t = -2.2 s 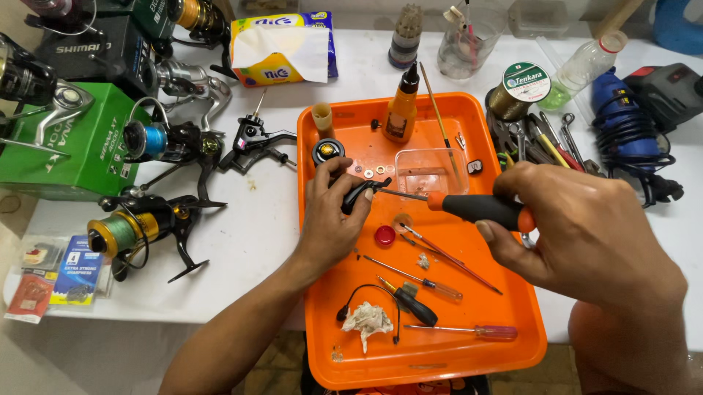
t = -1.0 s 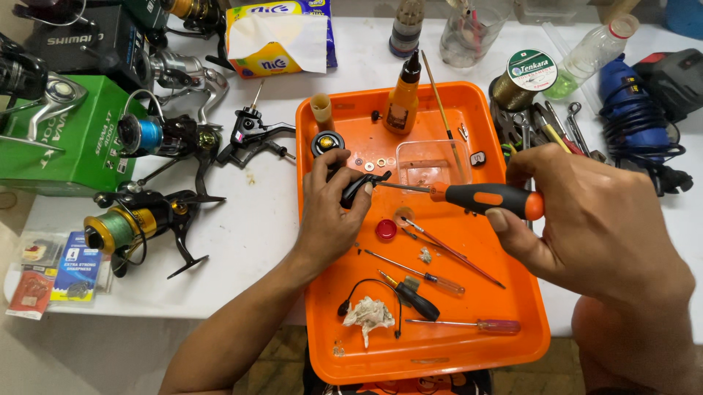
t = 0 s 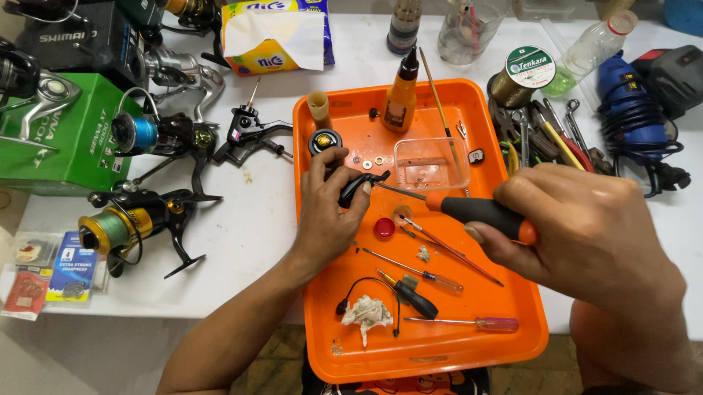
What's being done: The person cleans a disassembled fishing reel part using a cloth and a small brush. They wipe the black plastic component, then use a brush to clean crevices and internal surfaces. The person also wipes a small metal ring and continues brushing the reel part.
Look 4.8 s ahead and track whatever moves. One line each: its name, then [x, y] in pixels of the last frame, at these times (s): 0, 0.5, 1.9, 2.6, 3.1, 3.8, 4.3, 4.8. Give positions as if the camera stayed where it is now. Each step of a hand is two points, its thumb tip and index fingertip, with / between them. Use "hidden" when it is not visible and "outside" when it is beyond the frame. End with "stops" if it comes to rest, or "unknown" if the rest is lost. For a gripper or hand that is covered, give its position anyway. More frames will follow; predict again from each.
black plastic reel rotor: [353, 185] [353, 184] [351, 181] [328, 165] [329, 169] [337, 170] [359, 188] [370, 200]
large black and orange screwdriver: [457, 206] [457, 201] [455, 204] [433, 194] [437, 203] [449, 207] [546, 159] [532, 163]
left hand: [366, 187]/[363, 182] [366, 187]/[364, 182] [366, 186]/[359, 178] [341, 167]/[336, 158] [340, 171]/[337, 164] [351, 172]/[344, 164] [378, 197]/[370, 181] [395, 211]/[386, 164]
right hand: [475, 225]/[513, 209] [482, 220]/[511, 178] [465, 226]/[494, 199] [451, 212]/[445, 188] [453, 222]/[444, 194] [462, 228]/[455, 197] [550, 174]/[567, 166] [526, 173]/[547, 164]

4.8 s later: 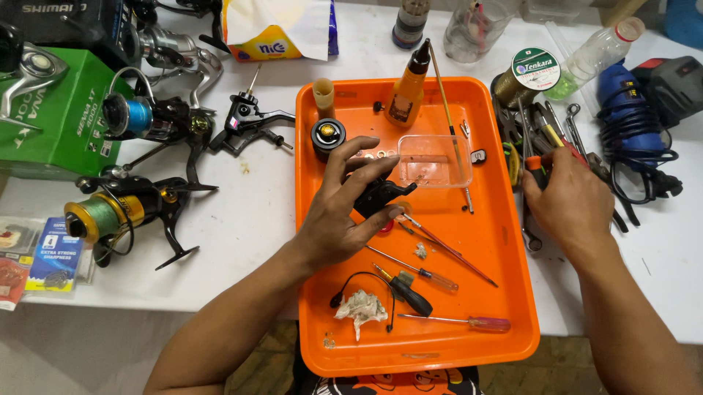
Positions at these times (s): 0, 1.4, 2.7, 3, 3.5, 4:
large black and orange screwdriver: [534, 165] [543, 177] stops
right hand: [526, 174]/[547, 166] [395, 200]/[397, 157] [404, 210]/[400, 174] [415, 199]/[401, 184] [406, 202]/[406, 157] [405, 211]/[403, 204]

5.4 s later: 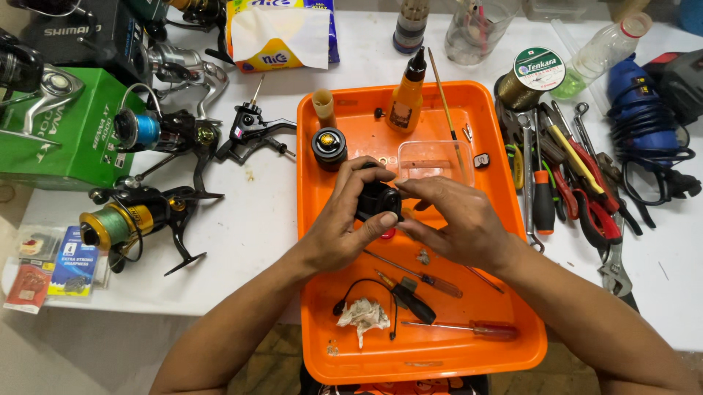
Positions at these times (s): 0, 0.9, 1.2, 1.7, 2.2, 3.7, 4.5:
black plastic reel rotor: [378, 201] [378, 200] [379, 202] [378, 200] [377, 197] [379, 197] [358, 176]
left hand: [393, 219]/[390, 176] [394, 219]/[389, 176] [391, 221]/[391, 178] [391, 219]/[391, 175] [393, 213]/[388, 171] [391, 215]/[389, 173] [360, 179]/[371, 162]
right hand: [399, 221]/[401, 182] [395, 224]/[403, 216] [398, 224]/[405, 177] [399, 218]/[402, 168] [398, 221]/[415, 215] [414, 206]/[427, 152] [405, 214]/[402, 207]

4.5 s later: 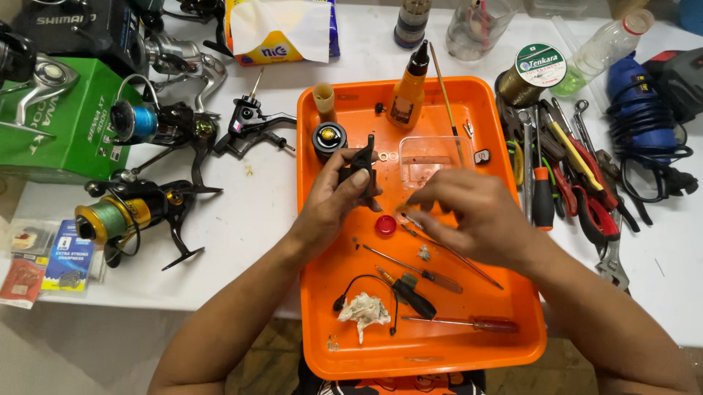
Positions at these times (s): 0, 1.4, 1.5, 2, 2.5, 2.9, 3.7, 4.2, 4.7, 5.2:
black plastic reel rotor: [360, 170] [364, 196] [369, 196] [362, 186] [362, 185] [367, 190] [373, 195] [377, 200] [377, 206] [379, 207]
crumpled white cloth: [364, 312] [395, 220] [397, 219] [384, 196] [371, 205] [390, 213] [413, 196] [401, 189] [416, 218] [435, 234]
left hand: [363, 173]/[374, 156] [385, 226]/[385, 177] [380, 219]/[389, 175] [367, 192]/[379, 163] [367, 198]/[376, 163] [399, 213]/[385, 171] [405, 215]/[374, 165] [412, 226]/[378, 166] [412, 216]/[374, 168] [411, 220]/[383, 166]
right hand: [408, 209]/[406, 202] [393, 207]/[403, 193] [398, 203]/[406, 192] [388, 199]/[390, 174] [377, 219]/[369, 212] [400, 208]/[401, 194] [436, 185]/[419, 180] [403, 212]/[397, 212] [422, 217]/[424, 205] [450, 247]/[458, 239]

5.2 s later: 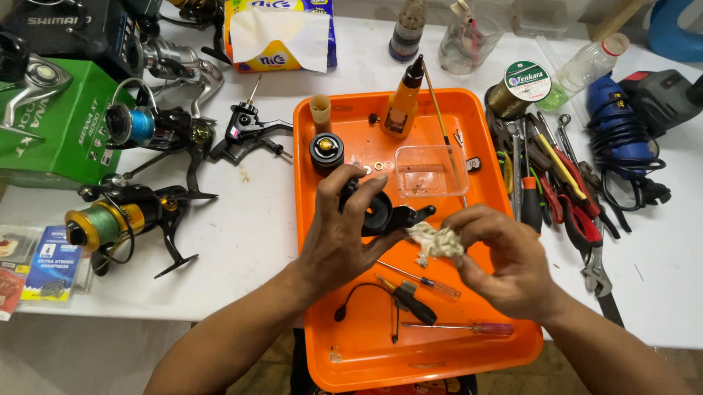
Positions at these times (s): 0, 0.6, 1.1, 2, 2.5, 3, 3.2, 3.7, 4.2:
black plastic reel rotor: [380, 215] [397, 232] [349, 191] [359, 197] [354, 199] [354, 200] [356, 202] [355, 200] [360, 197]
large black and orange screwdriver: [529, 187] [529, 187] [529, 187] [550, 182] [493, 249] [489, 249] [488, 249] [489, 252] [490, 244]
crumpled white cloth: [435, 241] [419, 252] [379, 281] [354, 284] stops
left hand: [411, 227]/[385, 175] [412, 250]/[424, 225] [376, 211]/[354, 161] [379, 209]/[369, 174] [379, 208]/[366, 178] [380, 209]/[361, 172] [381, 205]/[374, 175] [381, 207]/[380, 189] [397, 212]/[371, 164]
right hand: [448, 254]/[456, 246] [429, 240]/[428, 245] [401, 277]/[385, 258] [551, 192]/[567, 191] [492, 260]/[495, 235] [488, 259]/[487, 232] [487, 255]/[485, 228] [486, 264]/[488, 234] [485, 252]/[490, 231]

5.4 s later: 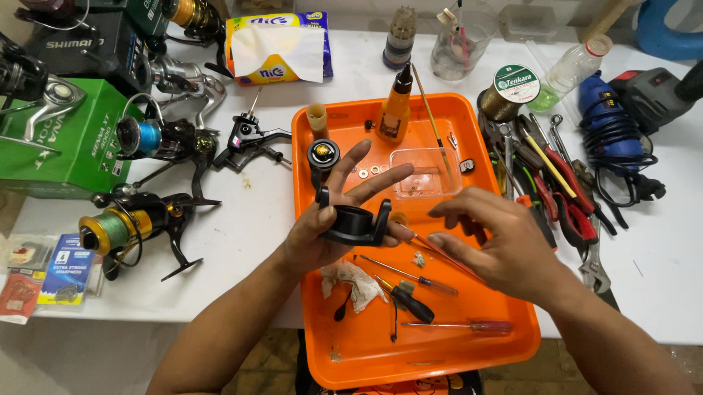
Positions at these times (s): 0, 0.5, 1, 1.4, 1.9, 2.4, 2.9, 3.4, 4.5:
black plastic reel rotor: [353, 224] [358, 205] [362, 197] [372, 199] [352, 182] [353, 182] [352, 182] [347, 176] [370, 193]
small red-handled brush: [443, 255] [443, 255] [443, 255] [443, 255] [443, 255] [441, 249] [477, 228] [457, 197] [435, 218]
left hand: [333, 213]/[368, 146] [315, 183]/[361, 161] [367, 203]/[367, 175] [384, 227]/[380, 170] [358, 189]/[361, 165] [361, 192]/[362, 164] [360, 196]/[358, 166] [347, 184]/[357, 164] [386, 206]/[372, 182]
right hand: [431, 238]/[434, 221] [378, 233]/[403, 208] [373, 220]/[398, 195] [375, 218]/[395, 202] [436, 219]/[440, 205] [436, 246]/[439, 244] [463, 220]/[457, 216] [432, 210]/[421, 209] [416, 221]/[408, 217]

